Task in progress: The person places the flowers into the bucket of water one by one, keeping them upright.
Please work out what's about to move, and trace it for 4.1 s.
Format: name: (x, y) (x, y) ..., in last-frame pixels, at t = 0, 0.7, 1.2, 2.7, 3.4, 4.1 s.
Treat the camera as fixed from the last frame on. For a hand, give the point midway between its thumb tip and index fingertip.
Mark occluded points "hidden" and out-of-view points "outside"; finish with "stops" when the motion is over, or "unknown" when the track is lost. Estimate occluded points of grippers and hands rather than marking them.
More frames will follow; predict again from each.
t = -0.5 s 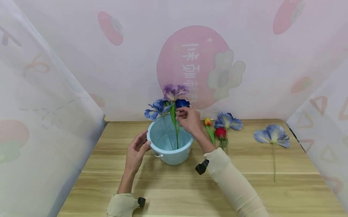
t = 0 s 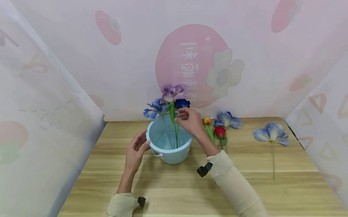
right hand: (170, 114) (187, 115) (206, 119) (223, 136) (219, 140) (222, 136)

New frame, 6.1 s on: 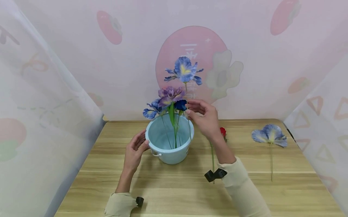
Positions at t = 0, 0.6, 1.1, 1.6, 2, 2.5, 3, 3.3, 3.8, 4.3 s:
blue artificial iris: (185, 72) (163, 72) (149, 86) (146, 99) (146, 106) (140, 114) stops
right hand: (181, 106) (164, 106) (154, 114) (154, 122) (154, 127) (153, 128) (162, 123) (173, 119) (193, 121) (213, 128)

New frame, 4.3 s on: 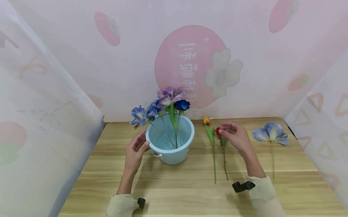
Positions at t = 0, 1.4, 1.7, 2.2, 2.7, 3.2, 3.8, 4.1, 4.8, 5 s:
red artificial rose: (219, 131) (219, 131) (221, 132) (219, 131) (220, 126) (219, 117) (215, 102) (208, 94) (186, 84) (182, 82)
right hand: (213, 127) (218, 143) (217, 144) (215, 146) (217, 141) (215, 135) (210, 123) (204, 117) (184, 107) (180, 106)

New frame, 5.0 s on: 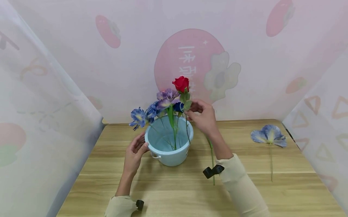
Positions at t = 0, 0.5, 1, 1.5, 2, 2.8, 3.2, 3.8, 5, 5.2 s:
red artificial rose: (181, 84) (168, 84) (154, 90) (149, 100) (150, 108) (152, 118) (154, 122) stops
right hand: (179, 107) (167, 106) (157, 110) (153, 116) (153, 123) (154, 126) (159, 126) (177, 120) (209, 131) (209, 134)

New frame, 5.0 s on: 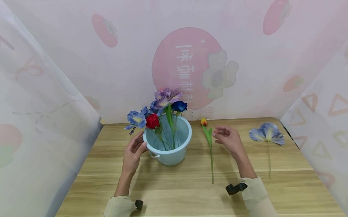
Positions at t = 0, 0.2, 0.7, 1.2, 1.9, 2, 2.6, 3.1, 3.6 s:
yellow-orange artificial tulip: (204, 122) (204, 122) (204, 122) (204, 123) (199, 121) (199, 117) (195, 100) (187, 78) (175, 63)
right hand: (208, 130) (207, 133) (206, 139) (203, 143) (204, 142) (204, 140) (200, 129) (191, 114) (179, 102)

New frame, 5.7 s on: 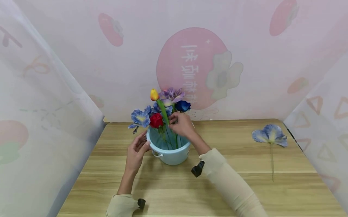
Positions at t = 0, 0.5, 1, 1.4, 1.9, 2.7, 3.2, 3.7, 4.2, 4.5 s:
yellow-orange artificial tulip: (154, 95) (150, 101) stops
blue artificial iris: (270, 137) (270, 137) (270, 137) (270, 137) (270, 137) (270, 137) (270, 137) (271, 137) (270, 136) (268, 128)
right hand: (162, 123) (162, 125) (175, 121) (194, 119) (217, 123) (258, 133) (265, 141) (264, 147) (262, 147) (259, 141)

